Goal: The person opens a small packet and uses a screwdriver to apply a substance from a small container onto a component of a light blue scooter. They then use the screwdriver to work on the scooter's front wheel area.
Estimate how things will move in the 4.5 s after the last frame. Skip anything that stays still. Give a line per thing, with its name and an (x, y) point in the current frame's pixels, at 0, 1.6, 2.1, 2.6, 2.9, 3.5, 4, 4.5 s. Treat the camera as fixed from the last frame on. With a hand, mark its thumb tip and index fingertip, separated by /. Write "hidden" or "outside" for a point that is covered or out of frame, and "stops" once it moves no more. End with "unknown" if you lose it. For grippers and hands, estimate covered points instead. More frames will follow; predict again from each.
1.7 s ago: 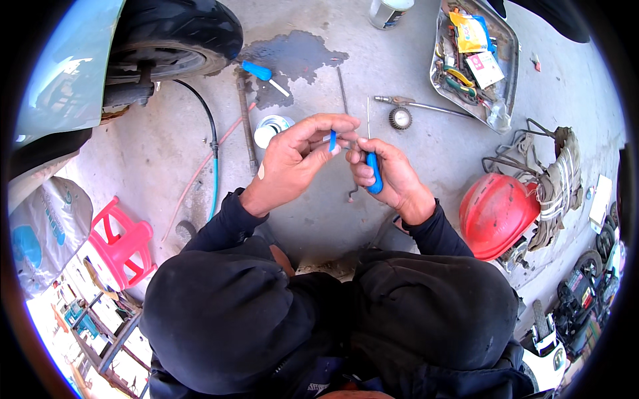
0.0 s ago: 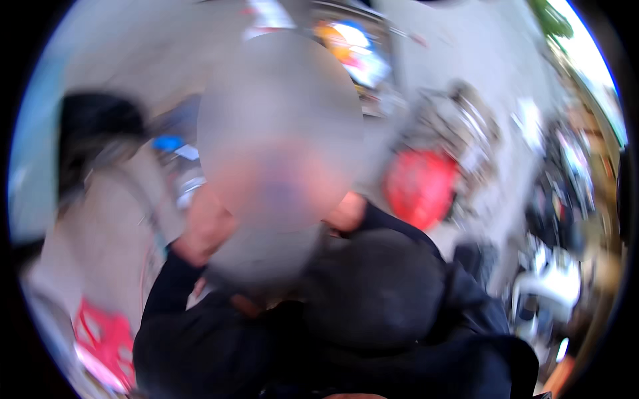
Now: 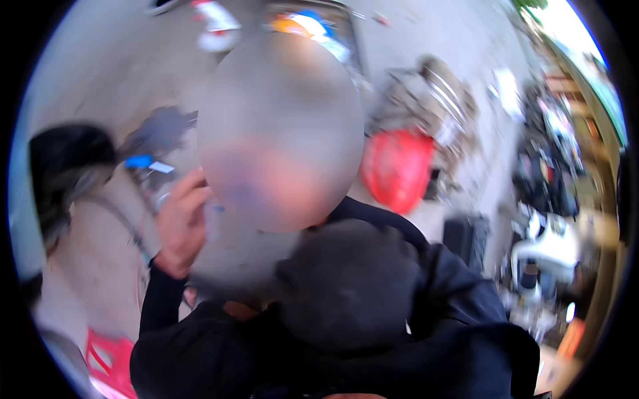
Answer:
blue-handled tire plug insertion tool: hidden hidden (190, 169) (212, 208) (239, 247) (350, 363) (349, 369) (381, 392)
left hand: (241, 194)/(241, 180) (221, 286)/(222, 284) (178, 287)/(176, 285) (237, 359)/(232, 344) outside/(274, 395) outside outside outside

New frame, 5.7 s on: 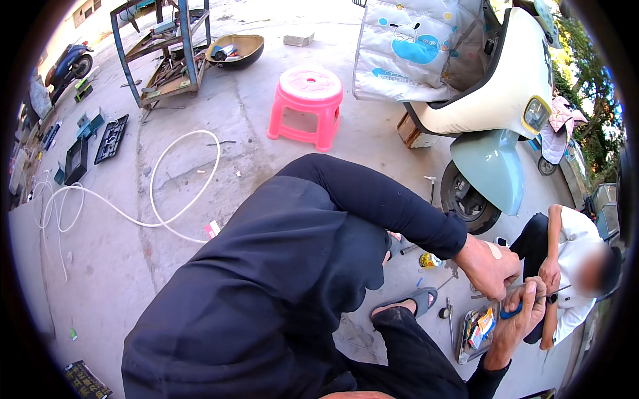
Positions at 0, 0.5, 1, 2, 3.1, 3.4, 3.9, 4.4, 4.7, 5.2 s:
blue-handled tire plug insertion tool: (512, 310) (512, 301) (504, 288) (486, 292) (486, 295) (485, 295) (498, 274) (501, 277) (491, 278) (488, 277)
tire plug strip: hidden hidden hidden (514, 230) (509, 230) (504, 231) hidden hidden hidden (483, 237)
left hand: (492, 300)/(491, 286) (524, 277)/(517, 270) (517, 256)/(512, 255) (512, 229)/(509, 231) (510, 230)/(506, 230) (507, 229)/(506, 230) (497, 241)/(495, 240) (500, 242)/(496, 240) (502, 244)/(501, 242) (503, 224)/(499, 226)
right hand: (534, 282)/(528, 282) (538, 271)/(530, 271) (532, 272)/(518, 261) (503, 265)/(482, 265) (500, 265)/(480, 268) (499, 266)/(481, 268) (496, 272)/(485, 273) (498, 274)/(487, 277) (490, 276)/(480, 279) (487, 273)/(474, 277)

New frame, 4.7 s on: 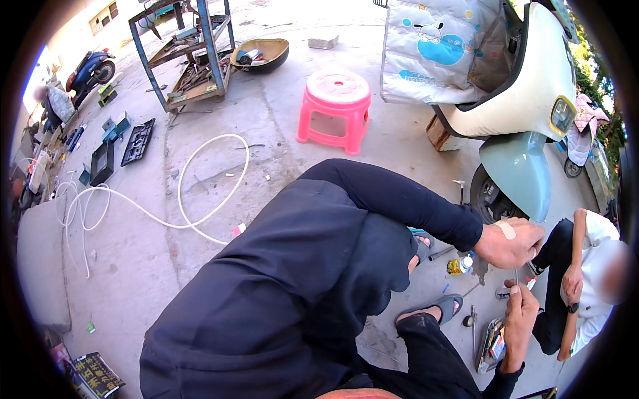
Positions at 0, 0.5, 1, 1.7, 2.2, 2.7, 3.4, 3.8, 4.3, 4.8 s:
blue-handled tire plug insertion tool: (517, 287) (514, 286) (510, 285) (511, 286) (511, 287) (510, 283) (521, 287) (522, 309) (503, 290) (489, 272)
tire plug strip: hidden (512, 246) (518, 247) (517, 249) (517, 250) (518, 245) (524, 231) (523, 259) (484, 269) (473, 263)
left hand: (530, 253)/(528, 251) (531, 232)/(527, 234) (532, 232)/(521, 242) (514, 247)/(510, 250) (515, 248)/(508, 251) (516, 242)/(509, 247) (518, 232)/(520, 223) (475, 253)/(480, 244) (457, 266)/(469, 261) (464, 256)/(474, 250)
right hand: (516, 285)/(507, 289) (513, 283)/(501, 286) (510, 287)/(495, 289) (510, 287)/(497, 287) (508, 287)/(501, 284) (508, 284)/(506, 279) (516, 288)/(521, 276) (521, 305)/(523, 296) (501, 290)/(501, 287) (488, 272)/(488, 267)

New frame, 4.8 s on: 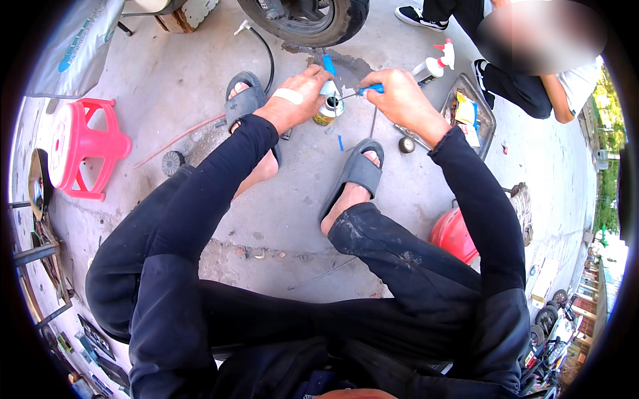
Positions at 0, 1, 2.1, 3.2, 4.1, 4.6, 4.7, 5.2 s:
blue-handled tire plug insertion tool: (372, 90) (358, 98) (355, 104) (371, 101) (375, 99) stops
left hand: (320, 98)/(328, 79) (318, 99)/(325, 81) (318, 103)/(321, 82) (320, 104)/(318, 84) (319, 104)/(316, 84) unknown
right hand: (369, 93)/(364, 85) (354, 102)/(361, 99) (359, 112)/(362, 105) (366, 101)/(368, 97) (373, 96)/(375, 95) stops

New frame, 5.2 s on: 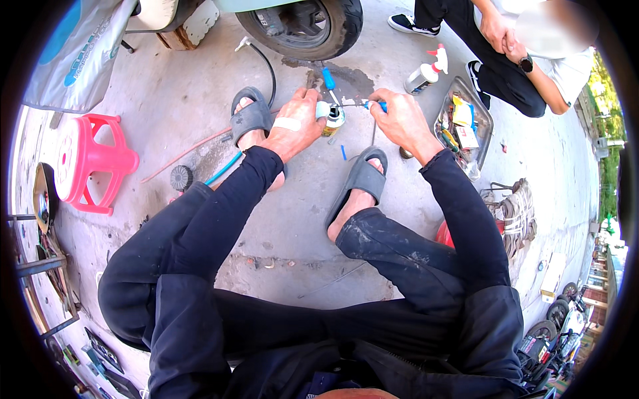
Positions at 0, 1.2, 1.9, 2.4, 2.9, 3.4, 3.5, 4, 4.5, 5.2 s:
blue-handled tire plug insertion tool: (377, 106) (383, 108) (383, 108) (381, 110) (386, 118) (394, 123) (397, 123) (406, 106) (425, 94) (421, 87)
tire plug strip: (334, 107) (339, 106) (339, 106) (335, 109) (336, 110) (342, 111) (343, 111) (361, 57) (383, 28) (405, 18)
white glue can cap: (323, 110) (322, 110) (321, 110) (321, 109) (321, 109) (323, 111) (324, 110) (335, 112) (338, 110) (333, 114)
left hand: (321, 116)/(317, 100) (321, 118)/(317, 100) (322, 118)/(315, 101) (322, 117)/(315, 101) (323, 118)/(316, 100) (323, 119)/(318, 101) (322, 119)/(318, 101) (329, 120)/(333, 105) (336, 118)/(335, 94) (355, 44)/(315, 18)
right hand: (374, 104)/(373, 101) (384, 111)/(382, 102) (384, 114)/(380, 104) (383, 111)/(382, 105) (387, 116)/(386, 121) (393, 118)/(390, 126) (394, 115)/(391, 123) (404, 95)/(392, 101) (424, 79)/(408, 84) (427, 71)/(412, 69)

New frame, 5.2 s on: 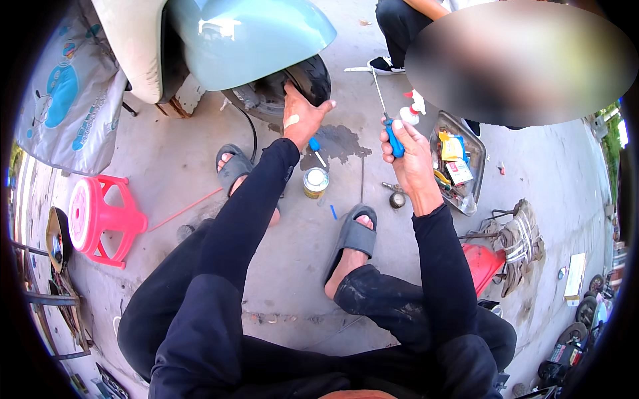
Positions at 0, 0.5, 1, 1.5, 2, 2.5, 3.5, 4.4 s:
blue-handled tire plug insertion tool: (394, 138) (395, 141) (394, 149) (380, 125) (370, 123) (366, 129) (382, 206) (335, 161)
tire plug strip: (368, 69) (376, 67) (378, 76) (381, 71) (373, 82) (381, 88) (390, 151) (306, 115)
blue-handled tire reamer: (313, 145) (313, 145) (313, 145) (350, 117) (351, 125) (345, 128) (349, 211) (321, 229)
scooter front wheel: (282, 88) (280, 92) (282, 96) (286, 86) (279, 92) (278, 92) (277, 104) (280, 104)
left hand: (330, 102)/(291, 81) (314, 106)/(282, 81) (283, 79)/(270, 66) (306, 91)/(275, 74) (334, 117)/(302, 93) (324, 109)/(284, 93) (301, 106)/(273, 81) (296, 96)/(275, 82)
right hand: (397, 120)/(384, 121) (396, 125)/(388, 121) (395, 132)/(386, 129) (367, 118)/(366, 125) (357, 120)/(359, 126) (349, 125)/(347, 129) (369, 203)/(373, 204) (328, 156)/(332, 146)

